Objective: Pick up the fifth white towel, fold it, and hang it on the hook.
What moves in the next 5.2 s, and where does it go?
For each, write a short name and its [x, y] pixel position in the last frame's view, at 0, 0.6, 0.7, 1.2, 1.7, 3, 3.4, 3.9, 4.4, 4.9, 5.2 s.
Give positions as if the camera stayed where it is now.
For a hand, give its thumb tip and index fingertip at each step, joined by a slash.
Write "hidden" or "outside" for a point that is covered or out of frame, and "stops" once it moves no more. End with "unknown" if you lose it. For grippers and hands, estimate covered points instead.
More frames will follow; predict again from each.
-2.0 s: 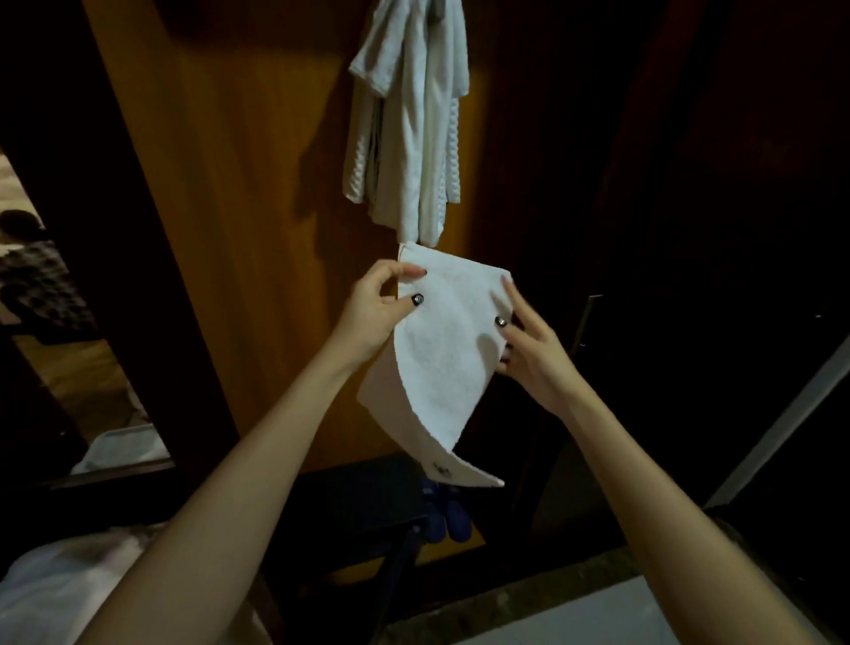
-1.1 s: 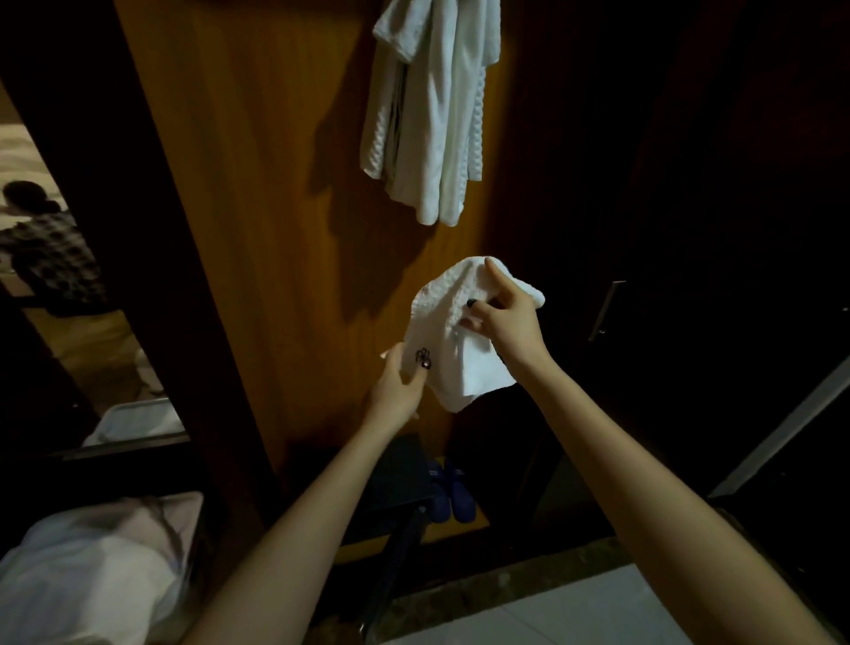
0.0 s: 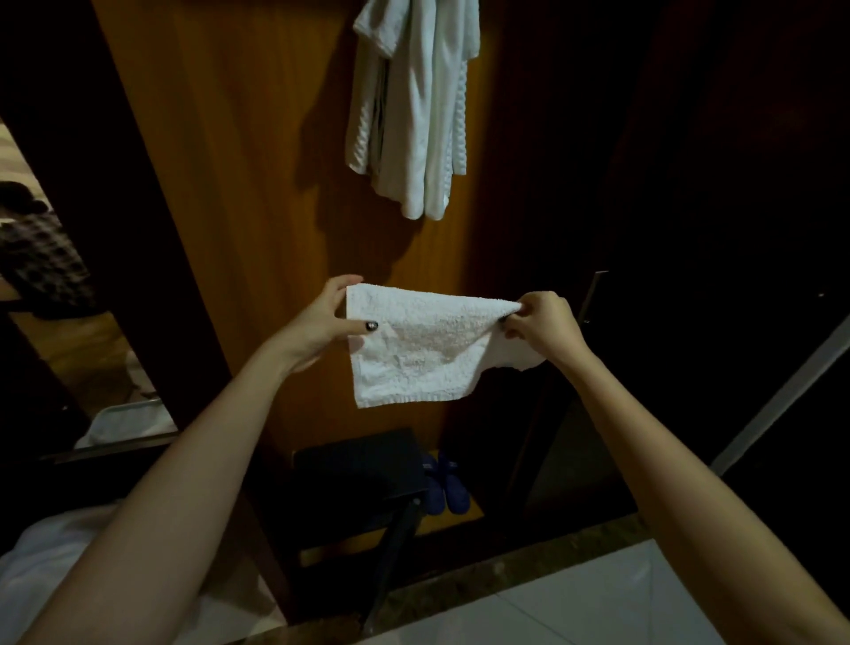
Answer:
small white towel with blue flower: [432, 343] [439, 334] [432, 333] [466, 356] [437, 361] [463, 367] [460, 387] [448, 394] [462, 384] [463, 371] [461, 374]
left hand: [374, 328]/[370, 281] [363, 281]/[364, 275] [354, 275]/[353, 272] [447, 296]/[453, 276] [453, 267]/[445, 266] [428, 291]/[429, 280] [449, 288]/[440, 277] [448, 286]/[438, 277] [455, 272]/[447, 266] [452, 264]/[453, 253] [458, 263]/[455, 256]
right hand: [514, 320]/[513, 329] [519, 322]/[534, 316] [526, 321]/[542, 321] [456, 281]/[457, 259] [502, 308]/[509, 314] [507, 289]/[514, 292] [507, 305]/[492, 294] [502, 339]/[493, 325] [467, 291]/[480, 293] [461, 261]/[476, 265] [460, 274]/[473, 269]

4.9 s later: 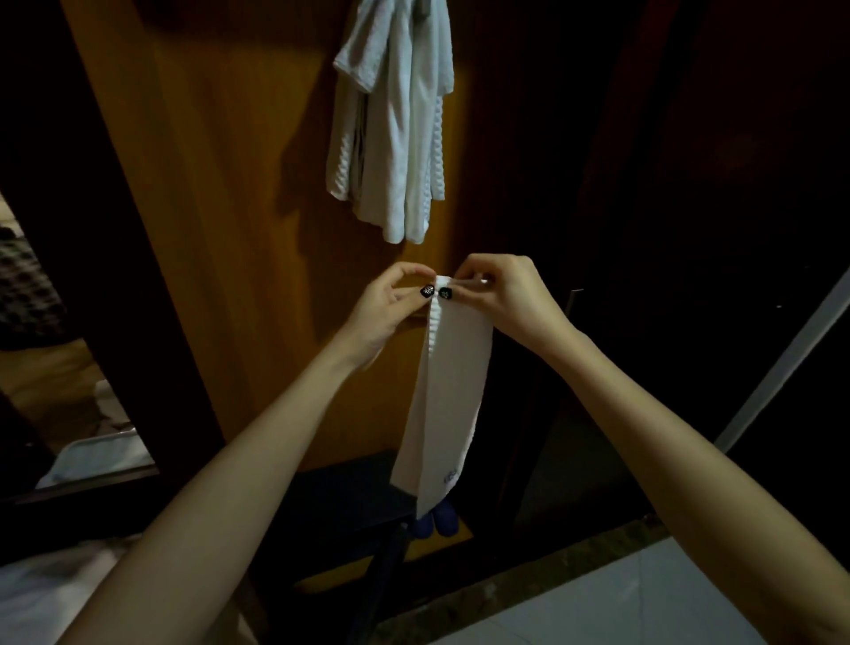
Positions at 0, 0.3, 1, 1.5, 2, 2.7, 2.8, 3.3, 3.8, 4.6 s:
small white towel with blue flower: [448, 392] [446, 395] [448, 375] [449, 359] [443, 343] [492, 305] [496, 313] [503, 312] [488, 320] [495, 335]
left hand: [433, 288]/[434, 277] [439, 287]/[436, 280] [434, 292]/[433, 280] [454, 278]/[456, 235] [441, 247]/[432, 247] [438, 390]/[429, 380] [433, 398]/[428, 394] [408, 344]/[405, 348] [399, 320]/[396, 322] [416, 370]/[423, 371]
right hand: [442, 285]/[457, 288] [442, 297]/[454, 292] [451, 293]/[475, 292] [471, 259]/[478, 238] [466, 299]/[445, 272] [522, 278]/[528, 239] [530, 283]/[537, 247] [551, 292]/[571, 260] [532, 307]/[572, 283] [534, 310]/[566, 290]

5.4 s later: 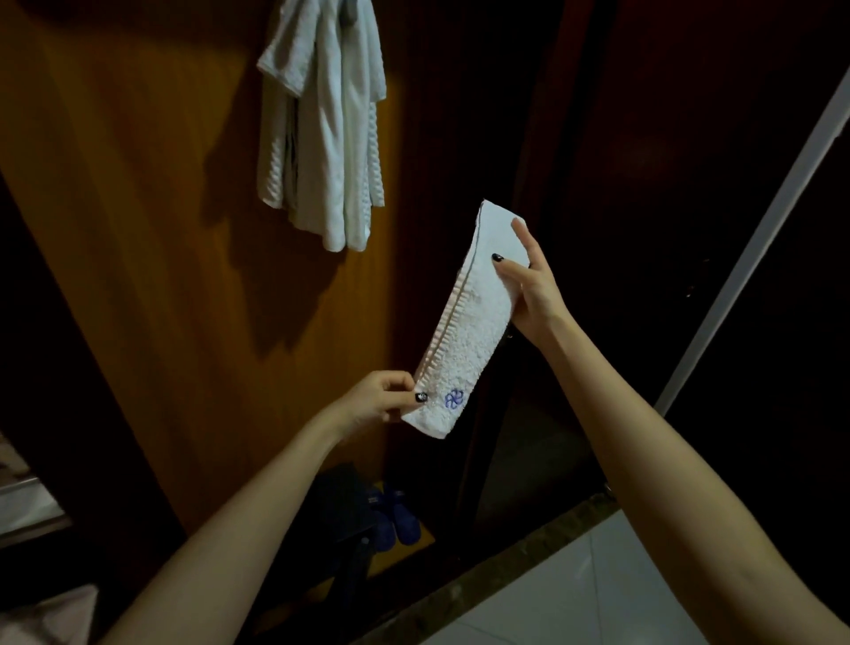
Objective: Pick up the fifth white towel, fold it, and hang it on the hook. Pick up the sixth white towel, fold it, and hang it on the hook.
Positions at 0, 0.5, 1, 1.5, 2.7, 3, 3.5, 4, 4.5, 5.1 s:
small white towel with blue flower: [473, 319] [406, 279] [370, 139] outside outside outside outside hidden hidden hidden
left hand: [421, 402]/[411, 404] [307, 287]/[317, 274] [241, 156]/[262, 132] outside [278, 37]/[276, 14] [314, 36]/outside [357, 109]/[330, 56] [479, 376]/[491, 347] outside outside
right hand: [491, 266]/[509, 225] [494, 259]/[498, 232] [476, 146]/[474, 126] outside [362, 77]/[357, 65] [374, 55]/[372, 24] [375, 117]/[381, 92] [506, 403]/[516, 375] outside outside

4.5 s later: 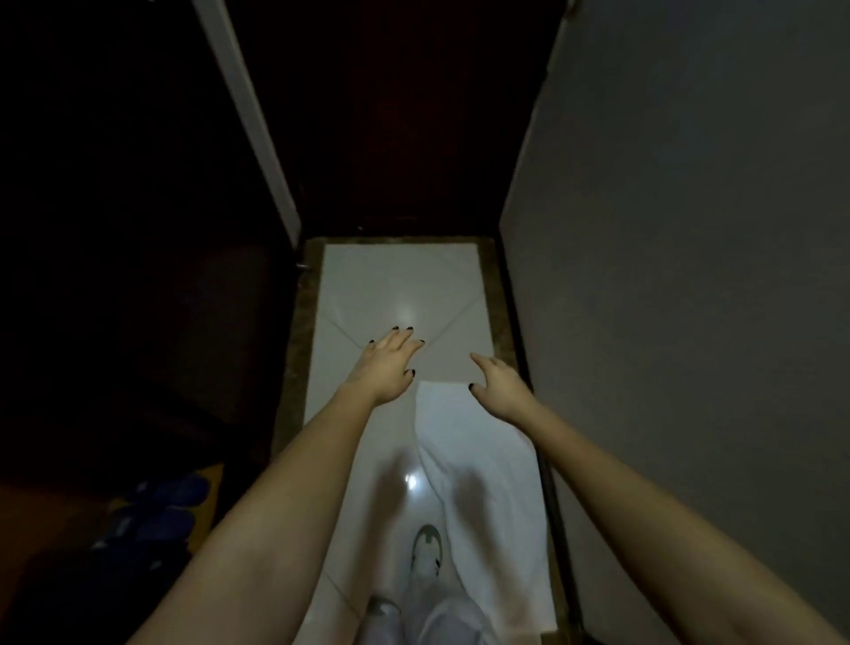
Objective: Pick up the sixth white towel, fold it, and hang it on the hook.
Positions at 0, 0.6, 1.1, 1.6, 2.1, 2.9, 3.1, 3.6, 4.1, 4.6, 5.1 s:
large white textured towel: [489, 499] [489, 499] [489, 499] [471, 488] [469, 459] [426, 344] [409, 279] [370, 212] [309, 254] [193, 283] [197, 424]
left hand: [410, 365]/[418, 333] [451, 401]/[457, 380] [429, 387]/[432, 373] [427, 387]/[426, 386] [433, 382]/[435, 380] [451, 276]/[452, 276] [440, 185]/[441, 187] outside outside outside outside
right hand: [473, 383]/[476, 351] [500, 414]/[507, 398] [483, 392]/[485, 385] [480, 397]/[477, 392] [461, 420]/[460, 398] [457, 294]/[450, 270] [433, 218]/[430, 201] [334, 24]/[345, 20] [357, 141]/[359, 136] [262, 148]/[275, 152] outside

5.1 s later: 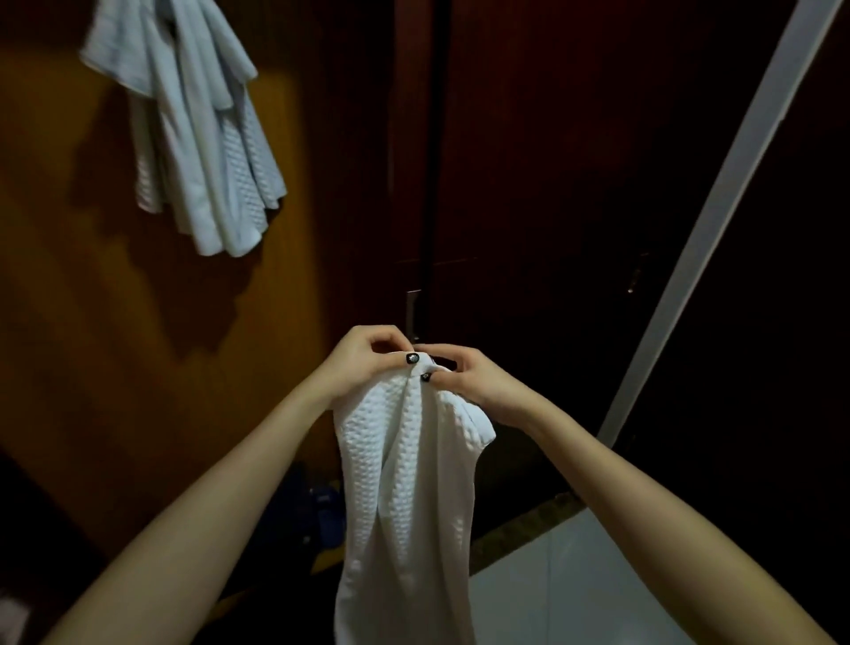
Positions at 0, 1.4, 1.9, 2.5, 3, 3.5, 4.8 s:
large white textured towel: [405, 505] [290, 555] [281, 558] [255, 512] [278, 510] [249, 536] [252, 523]
left hand: [419, 355]/[415, 356] [274, 409]/[272, 401] [271, 393]/[265, 398] [186, 365]/[178, 365] [161, 373]/[165, 368] [239, 391]/[232, 395] [233, 387]/[209, 355]
right hand: [427, 380]/[407, 356] [325, 377]/[314, 374] [325, 377]/[340, 401] [361, 377]/[370, 385] [334, 352]/[335, 329] [307, 400]/[285, 387] [306, 407]/[313, 380]

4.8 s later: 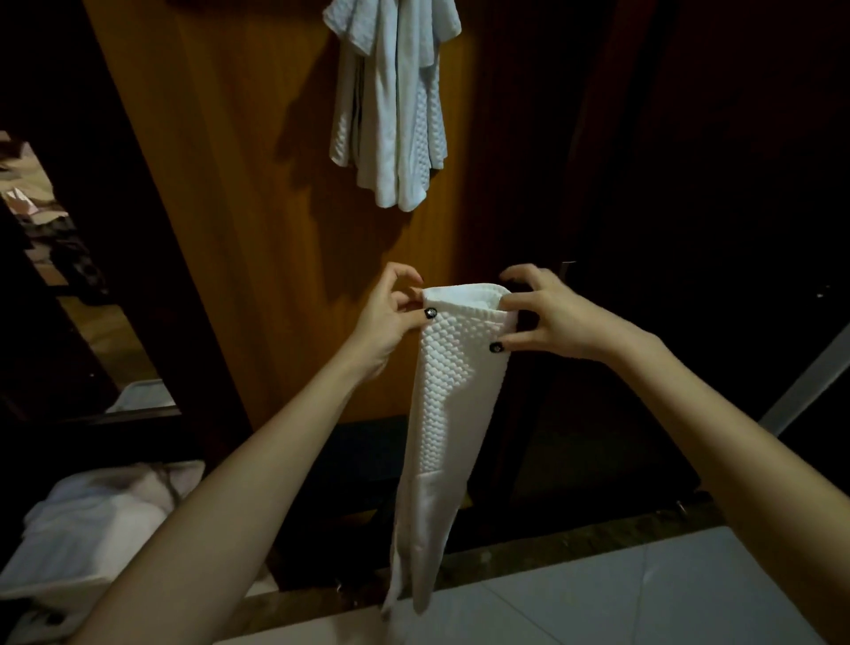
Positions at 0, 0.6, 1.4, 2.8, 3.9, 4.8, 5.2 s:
large white textured towel: [444, 439] [419, 427] [472, 401] [477, 356] [480, 346] [493, 339] [503, 323]
left hand: [433, 318]/[422, 285] [398, 299]/[417, 290] [449, 247]/[457, 228] [436, 250]/[439, 234] [480, 196]/[466, 208] [439, 279]/[451, 278] [480, 258]/[504, 261]
right hand: [496, 348]/[498, 325] [468, 335]/[471, 323] [508, 200]/[556, 120] [507, 223]/[524, 160] [548, 187]/[589, 124] [535, 224]/[546, 167] [568, 187]/[564, 153]

